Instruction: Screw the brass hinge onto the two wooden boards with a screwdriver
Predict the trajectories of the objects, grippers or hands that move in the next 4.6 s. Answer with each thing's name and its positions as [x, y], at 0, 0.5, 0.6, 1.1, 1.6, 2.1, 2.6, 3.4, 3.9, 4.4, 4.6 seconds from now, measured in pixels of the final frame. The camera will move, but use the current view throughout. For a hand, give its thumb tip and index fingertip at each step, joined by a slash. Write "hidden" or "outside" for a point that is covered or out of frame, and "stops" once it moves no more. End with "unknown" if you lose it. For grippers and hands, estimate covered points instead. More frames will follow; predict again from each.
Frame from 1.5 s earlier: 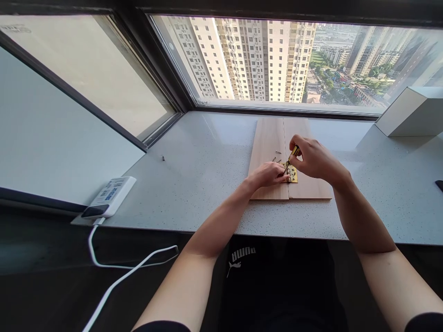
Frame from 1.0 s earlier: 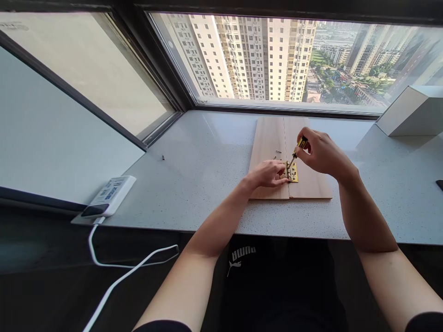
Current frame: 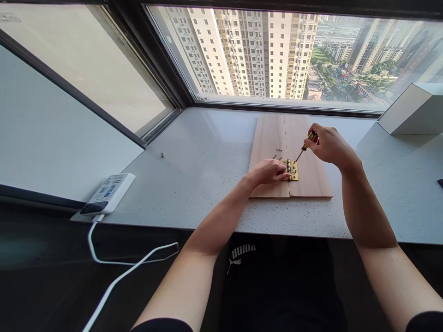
left hand: [288, 174]/[276, 177] [276, 154]/[272, 158] [274, 155]/[272, 157] [274, 157]/[277, 157] [273, 158]/[277, 155] [275, 156]/[277, 154] [273, 153]/[275, 153] [284, 164]/[286, 166] stops
right hand: [306, 141]/[309, 140] [305, 139]/[308, 139] [304, 138]/[307, 138] [301, 135]/[307, 136] [297, 138]/[301, 140] [296, 133]/[301, 138] [301, 135]/[298, 136] [304, 133]/[303, 138] [304, 134]/[301, 137] [305, 136]/[302, 137] [302, 136]/[302, 135]

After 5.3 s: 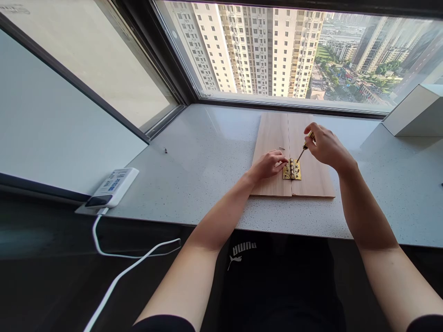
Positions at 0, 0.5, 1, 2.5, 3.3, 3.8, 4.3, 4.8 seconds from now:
yellow and black screwdriver: [306, 146] [309, 147] [308, 146] [306, 149] [326, 136] [318, 148] stops
small metal screw: [296, 162] [297, 161] [297, 161] hidden hidden hidden [279, 153] hidden
left hand: [286, 164]/[288, 165] [285, 164]/[288, 165] [285, 163]/[288, 164] [296, 162]/[296, 166] [301, 159]/[296, 164] [284, 149]/[282, 153] [278, 153]/[278, 156] [278, 153]/[279, 156]
right hand: [308, 137]/[304, 137] [310, 140]/[306, 133] [308, 139]/[308, 135] [306, 147]/[307, 141] [324, 125]/[327, 126] [316, 140]/[321, 143] [310, 144]/[316, 147] [313, 141]/[320, 146]

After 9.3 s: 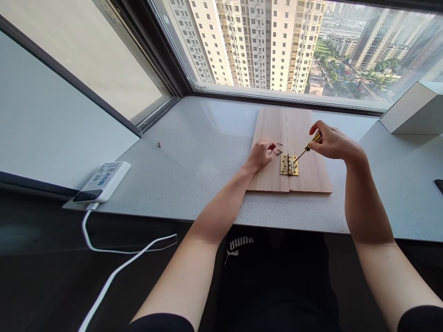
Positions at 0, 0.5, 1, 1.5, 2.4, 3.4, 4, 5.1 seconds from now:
small metal screw: [294, 161] [294, 161] [294, 161] [294, 162] [295, 161] [295, 161] [279, 146] hidden
left hand: [275, 149]/[276, 153] [275, 149]/[276, 153] [284, 155]/[285, 154] [295, 162]/[299, 160] [295, 163]/[296, 163] [295, 162]/[297, 163] [276, 147]/[282, 147] [278, 146]/[282, 147]
right hand: [308, 143]/[311, 137] [307, 137]/[314, 138] [309, 131]/[315, 138] [310, 133]/[316, 139] [309, 142]/[313, 139] [307, 138]/[315, 142] [309, 140]/[314, 145] [298, 140]/[300, 142]

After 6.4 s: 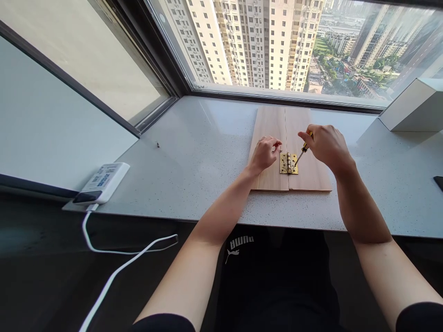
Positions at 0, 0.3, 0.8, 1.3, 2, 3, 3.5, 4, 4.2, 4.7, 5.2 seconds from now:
left hand: [279, 147]/[283, 147] [279, 146]/[283, 147] [278, 147]/[283, 147] [280, 148]/[284, 149] [287, 155]/[289, 156] [289, 161]/[295, 159] [294, 166]/[297, 163] [295, 165]/[297, 165] stops

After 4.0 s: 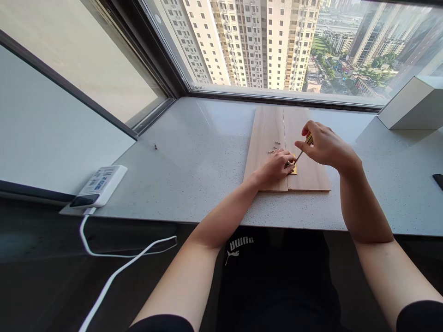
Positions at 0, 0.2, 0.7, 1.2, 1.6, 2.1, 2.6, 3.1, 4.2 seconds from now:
small metal screw: [293, 164] [293, 164] [294, 163] hidden hidden hidden hidden hidden [277, 150]
left hand: [294, 165]/[296, 165] [294, 165]/[296, 166] [294, 165]/[295, 167] [294, 165]/[295, 168] [294, 165]/[294, 168] [295, 165]/[293, 170] [294, 164]/[293, 167] [299, 162]/[293, 167] [275, 150]/[277, 152]
right hand: [299, 142]/[302, 139] [305, 131]/[309, 136] [299, 141]/[303, 140] [295, 140]/[302, 141] [299, 147]/[300, 140] [304, 142]/[305, 139] [307, 136]/[307, 131] [305, 133]/[309, 131] [298, 146]/[304, 144]

